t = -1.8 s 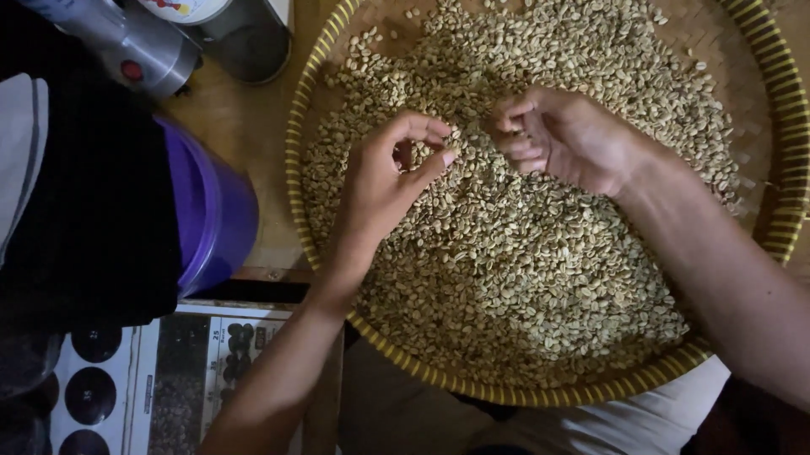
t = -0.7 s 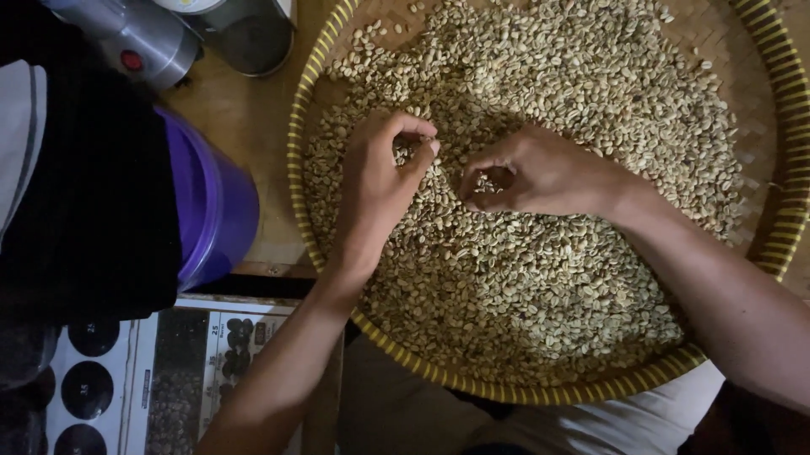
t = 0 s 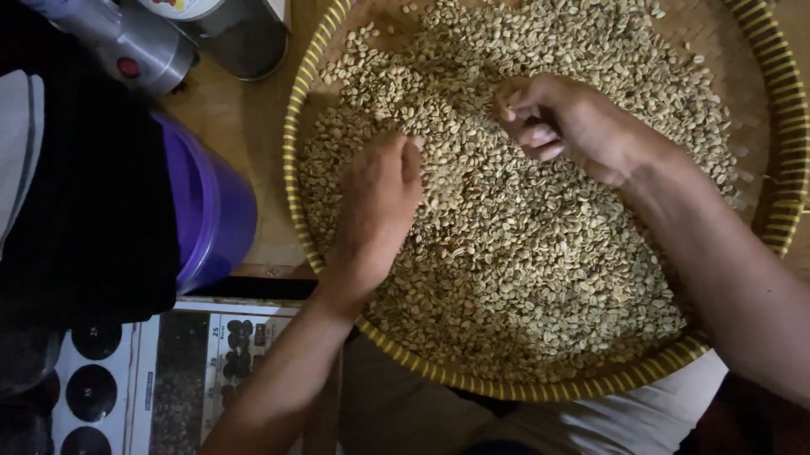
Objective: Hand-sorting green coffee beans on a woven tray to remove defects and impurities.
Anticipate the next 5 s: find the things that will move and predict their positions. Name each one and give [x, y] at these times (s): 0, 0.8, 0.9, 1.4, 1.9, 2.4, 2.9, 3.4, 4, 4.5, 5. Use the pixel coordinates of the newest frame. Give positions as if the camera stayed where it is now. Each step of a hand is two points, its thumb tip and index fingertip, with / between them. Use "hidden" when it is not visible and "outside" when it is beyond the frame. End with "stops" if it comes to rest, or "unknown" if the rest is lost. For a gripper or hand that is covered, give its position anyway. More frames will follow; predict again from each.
left hand: [411, 150]/[415, 151] [494, 227]/[482, 178] [492, 244]/[491, 192] [429, 137]/[427, 119] [419, 137]/[421, 123] [404, 136]/[416, 121] [394, 131]/[407, 118] [371, 119]/[371, 100] [414, 128]/[414, 92] [630, 185]/[603, 103] [515, 142]/[506, 90]
right hand: [511, 97]/[523, 129] [515, 99]/[479, 97] [513, 101]/[483, 105] [512, 207]/[503, 198] [525, 105]/[539, 100] [490, 154]/[477, 140] [513, 112]/[498, 92] [533, 82]/[534, 77] [572, 36]/[570, 30] [600, 20]/[598, 7] [570, 40]/[566, 34]

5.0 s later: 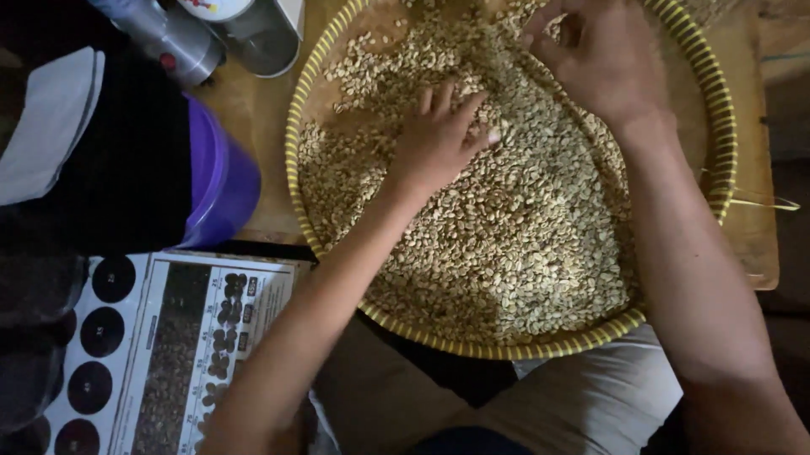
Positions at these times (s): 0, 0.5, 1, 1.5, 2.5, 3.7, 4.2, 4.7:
left hand: [492, 130]/[486, 86] [456, 136]/[492, 105] [417, 153]/[429, 132] [416, 154]/[429, 131] [438, 172]/[432, 144] [411, 164]/[415, 144] [400, 159]/[406, 141] [404, 160]/[405, 141]
right hand: [535, 44]/[532, 39] [521, 67]/[513, 63] [480, 179]/[470, 157] [476, 112]/[472, 102] [459, 133]/[453, 118] [467, 130]/[460, 127] [444, 191]/[434, 183] [451, 202]/[435, 197]

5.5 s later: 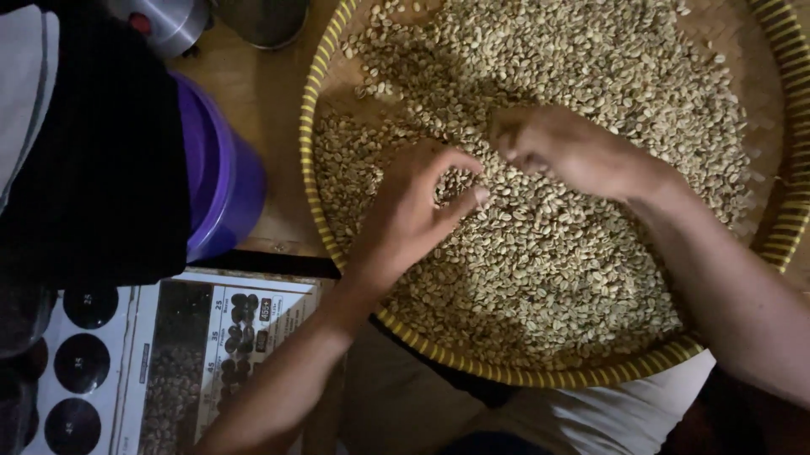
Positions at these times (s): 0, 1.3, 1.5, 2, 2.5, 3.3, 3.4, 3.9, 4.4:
left hand: [485, 192]/[476, 172] [475, 184]/[464, 159] [463, 185]/[463, 162] [469, 182]/[463, 167] [487, 211]/[495, 196] [485, 230]/[493, 231] [485, 229]/[492, 230] [506, 236]/[502, 225] [477, 188]/[495, 170]
right hand: [514, 149]/[525, 169] [517, 144]/[532, 151] [514, 156]/[533, 154] [530, 161]/[537, 153] [535, 212]/[521, 204] [543, 235]/[526, 230] [542, 235]/[529, 234] [551, 239]/[533, 227] [536, 145]/[538, 144]

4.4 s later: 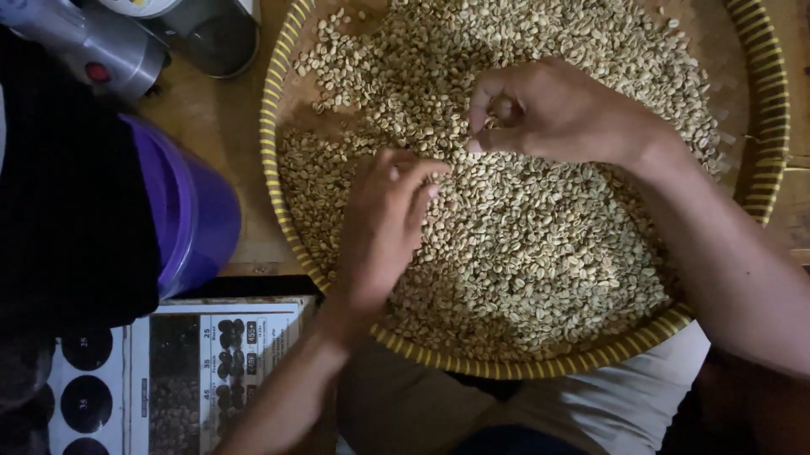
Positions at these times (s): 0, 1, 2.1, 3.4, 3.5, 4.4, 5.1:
left hand: [431, 187]/[444, 169] [390, 167]/[401, 142] [401, 172]/[401, 146] [416, 190]/[420, 174] stops
right hand: [482, 139]/[484, 137] [477, 161]/[442, 153] [482, 190]/[450, 198] [482, 175]/[456, 168] [476, 175]/[452, 168] [453, 212]/[436, 189] [458, 195]/[439, 168]

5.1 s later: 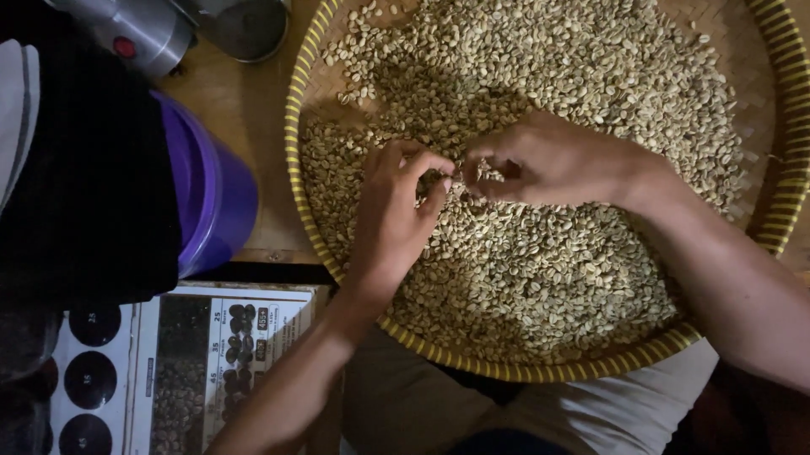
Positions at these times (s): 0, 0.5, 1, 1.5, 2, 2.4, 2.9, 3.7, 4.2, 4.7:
left hand: [443, 183]/[449, 172] [440, 177]/[454, 169] [453, 187]/[460, 168] [463, 183]/[458, 174] [455, 191]/[454, 178] [465, 167]/[460, 165] [460, 164]/[455, 161] [448, 174]/[441, 154] [452, 178]/[444, 162] [458, 193]/[461, 175]
right hand: [484, 192]/[465, 165] [502, 105]/[505, 147] [503, 145]/[482, 160] [503, 133]/[486, 149] [497, 135]/[482, 145] [498, 143]/[487, 154] [486, 156]/[480, 172] [486, 192]/[508, 195] [502, 147]/[545, 163] [498, 149]/[483, 158]

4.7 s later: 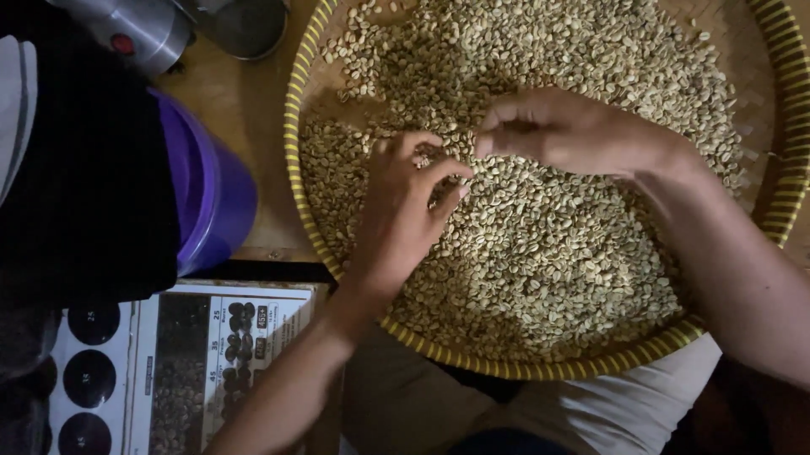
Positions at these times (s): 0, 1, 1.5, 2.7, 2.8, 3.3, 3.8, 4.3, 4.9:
left hand: [460, 192]/[463, 173] [465, 165]/[457, 153] [466, 191]/[464, 172] [451, 184]/[457, 170] [450, 183]/[457, 170] [471, 191]/[463, 181] [438, 167]/[443, 151] [433, 171]/[446, 147] [431, 159]/[438, 141]
right hand: [500, 147]/[485, 156] [485, 155]/[479, 175] [513, 99]/[524, 131] [493, 175]/[480, 182] [498, 146]/[476, 143] [500, 139]/[488, 151] [506, 136]/[474, 133] [501, 135]/[484, 146] [510, 144]/[482, 150]

